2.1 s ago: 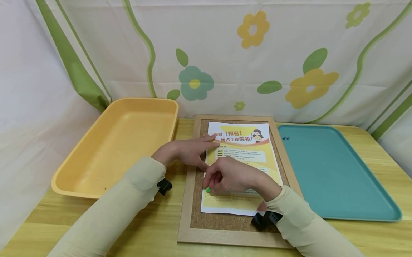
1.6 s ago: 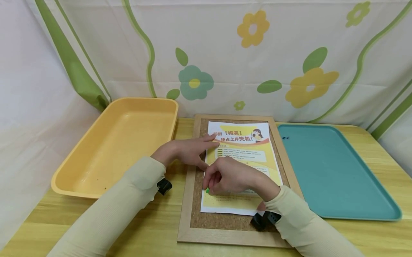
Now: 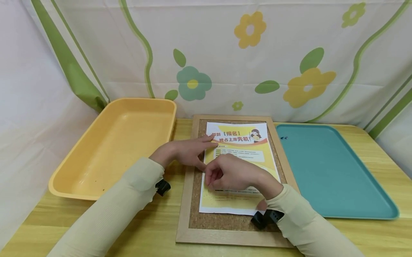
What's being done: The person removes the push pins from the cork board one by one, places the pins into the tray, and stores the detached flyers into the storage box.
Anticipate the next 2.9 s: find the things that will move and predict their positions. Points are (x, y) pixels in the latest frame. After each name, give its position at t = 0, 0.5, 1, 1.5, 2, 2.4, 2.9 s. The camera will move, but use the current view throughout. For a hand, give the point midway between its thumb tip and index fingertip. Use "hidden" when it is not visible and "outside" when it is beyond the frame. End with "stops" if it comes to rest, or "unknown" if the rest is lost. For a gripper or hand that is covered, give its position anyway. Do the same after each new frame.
green push pin: hidden hidden (215, 177) (222, 168) (227, 163) (233, 157) (238, 153)
right hand: (210, 189) (212, 183) (218, 176) (222, 171) (227, 165) (233, 159) (238, 155)

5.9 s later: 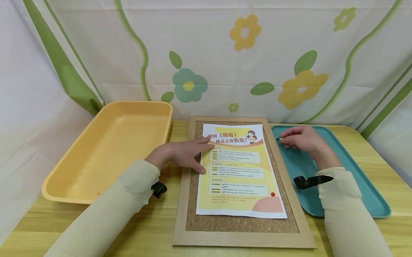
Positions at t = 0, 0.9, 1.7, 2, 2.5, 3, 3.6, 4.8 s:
right hand: (281, 138) (285, 140) (284, 141) (285, 141) (285, 143) (286, 143) (286, 144) (270, 165)

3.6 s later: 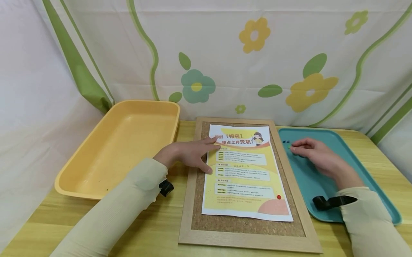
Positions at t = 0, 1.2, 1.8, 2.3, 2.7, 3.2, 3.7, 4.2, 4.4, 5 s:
red push pin: (279, 197) (279, 197) (279, 197) (279, 197) (279, 197) (279, 197) (279, 197) (275, 190) (274, 187) (270, 179)
right hand: (293, 147) (276, 167) (275, 181) (276, 191) (278, 199) (282, 202) (282, 200) (278, 194) (274, 190) (272, 183)

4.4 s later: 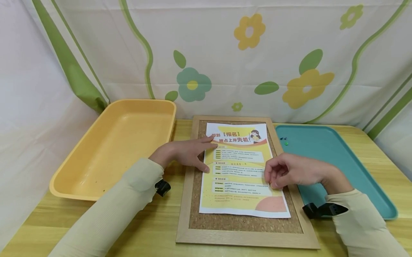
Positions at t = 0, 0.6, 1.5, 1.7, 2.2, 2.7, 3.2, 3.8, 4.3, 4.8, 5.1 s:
red push pin: (271, 185) (267, 177) (265, 169) (265, 166) (265, 159) (268, 150) (270, 147) (276, 142) (284, 139) (292, 140) (294, 142)
right hand: (272, 187) (269, 181) (267, 172) (268, 169) (267, 161) (270, 153) (272, 149) (278, 142) (287, 139) (292, 140) (293, 141)

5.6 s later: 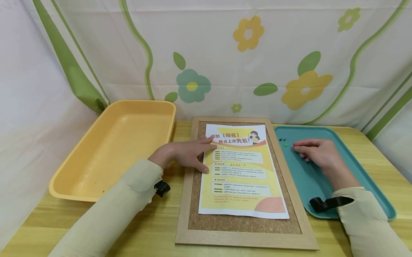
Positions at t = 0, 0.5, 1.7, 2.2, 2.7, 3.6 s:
right hand: (294, 146) (295, 147) (293, 147) (276, 141) (272, 141) (267, 138)

